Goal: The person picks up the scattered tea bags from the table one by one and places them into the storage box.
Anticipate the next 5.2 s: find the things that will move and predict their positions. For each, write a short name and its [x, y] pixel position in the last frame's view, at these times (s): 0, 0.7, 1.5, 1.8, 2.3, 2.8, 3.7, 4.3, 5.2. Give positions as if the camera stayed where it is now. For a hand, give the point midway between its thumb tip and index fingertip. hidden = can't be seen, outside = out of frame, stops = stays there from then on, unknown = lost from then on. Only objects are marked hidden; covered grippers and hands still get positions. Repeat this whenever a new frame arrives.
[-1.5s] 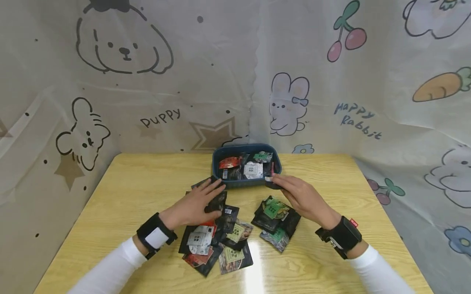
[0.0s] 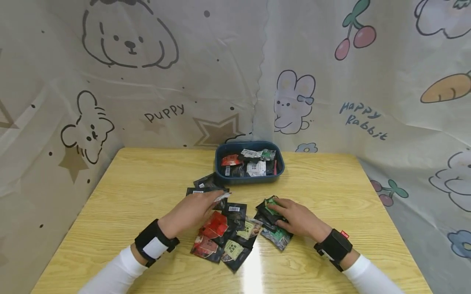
white-label tea bag: [222, 196] [240, 155] [236, 156] [236, 156] [236, 156] [236, 156] [236, 156] [236, 156] hidden
bright green-label tea bag: [272, 205] [277, 205] [268, 154] [259, 156] [264, 157] [264, 157] [264, 157] [264, 157] hidden
red-label tea bag pair: [212, 234] [212, 234] [212, 234] [208, 234] [219, 224] [228, 209] [236, 158] [230, 168] [230, 168]
black barcode tea bag: [265, 217] [265, 217] [265, 217] [265, 217] [265, 217] [269, 216] [267, 217] [277, 197] [258, 158]
left hand: [218, 197] [234, 154] [217, 228] [214, 243] [216, 228] [220, 206] [235, 153] [243, 185] [242, 233]
right hand: [265, 211] [275, 202] [268, 158] [257, 159] [260, 194] [261, 222] [261, 217] [274, 197] [252, 165]

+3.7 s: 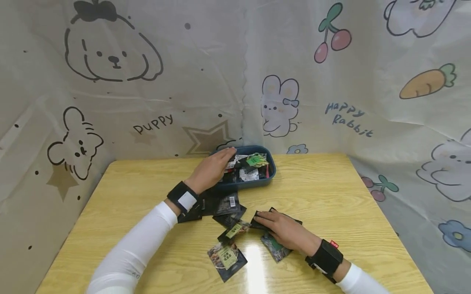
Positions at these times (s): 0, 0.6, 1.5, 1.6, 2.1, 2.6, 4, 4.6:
red-label tea bag pair: [227, 163] [222, 174] stops
yellow-label tea bag: [235, 232] [235, 232] [237, 236] [237, 237] [240, 236] [235, 201] [226, 159] [226, 159]
black barcode tea bag: [261, 220] [268, 199] [249, 162] [250, 162] [252, 163] [252, 163] [252, 163] hidden
black barcode tea bag: [283, 228] [283, 228] [283, 228] [283, 228] [279, 226] [272, 224] [276, 179] [249, 163]
left hand: [226, 158] [236, 190] [237, 238] [236, 237] [231, 236] [223, 202] [227, 242] [219, 247]
right hand: [256, 221] [266, 199] [243, 169] [245, 175] [265, 220] [265, 224] [270, 179] [244, 166]

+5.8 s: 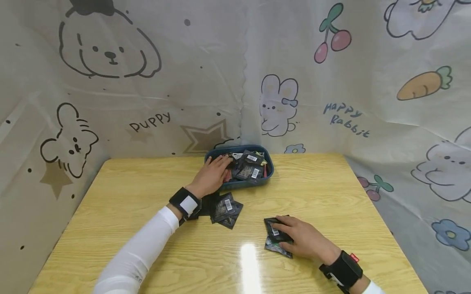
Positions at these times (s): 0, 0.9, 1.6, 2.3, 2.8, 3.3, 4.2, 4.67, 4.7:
black barcode tea bag: [223, 207] [227, 206] [226, 208] [221, 168] [233, 162] [228, 170] [221, 171] stops
black barcode tea bag: [182, 209] [182, 209] [182, 209] [182, 209] hidden hidden [203, 213] stops
black barcode tea bag: [277, 228] [273, 193] [248, 165] [253, 163] [253, 163] [253, 163] [253, 163] hidden hidden
green-label tea bag: [278, 247] [278, 247] [278, 247] [278, 247] [279, 233] [277, 230] [274, 176] [245, 155] [244, 156]
left hand: [224, 164] [223, 211] [220, 208] [216, 169] [227, 164] [223, 170] [204, 212] [198, 216] [199, 217]
right hand: [269, 231] [272, 193] [245, 168] [264, 211] [272, 240] [273, 233] [273, 177] [243, 157] [242, 158]

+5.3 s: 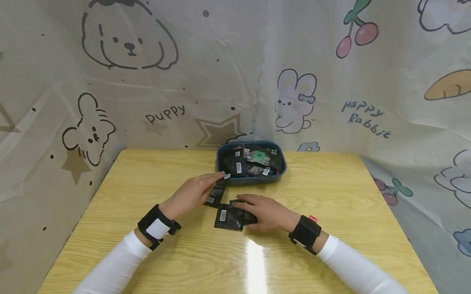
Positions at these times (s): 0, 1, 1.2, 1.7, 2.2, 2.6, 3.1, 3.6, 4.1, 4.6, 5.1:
black barcode tea bag: [224, 176] [242, 152] [240, 157] [232, 163] [232, 163] [232, 163] [232, 163] [232, 163] hidden hidden hidden
black barcode tea bag: [229, 217] [229, 217] [229, 217] [229, 217] [236, 209] [241, 217] [243, 217] [236, 177] [241, 153] [239, 148] [238, 159]
black barcode tea bag: [245, 212] [270, 208] [278, 201] [288, 178] [270, 152] [266, 160] [266, 158] stops
black barcode tea bag: [216, 194] [216, 194] [216, 194] [216, 194] [216, 194] [216, 194] [216, 194] [215, 202] [226, 206] [226, 213] [241, 210]
left hand: [217, 180] [237, 150] [238, 153] [237, 190] [232, 217] [235, 219] [234, 212] [226, 177] [231, 154] [234, 145] [237, 156]
right hand: [236, 211] [268, 206] [274, 199] [281, 177] [263, 153] [255, 160] [258, 166] [217, 204] [224, 215] [218, 216] [237, 207]

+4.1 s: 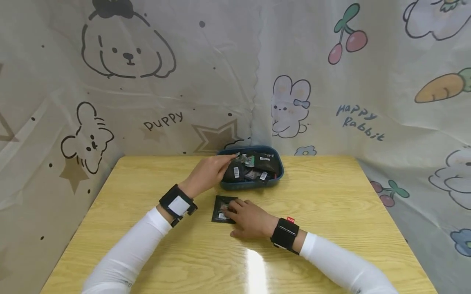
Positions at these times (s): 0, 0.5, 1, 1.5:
black barcode tea bag: [224, 210] [224, 217] [239, 214] [258, 159]
left hand: [229, 158] [232, 149] [234, 160] unknown
right hand: [222, 220] [216, 221] [236, 212] [253, 159]

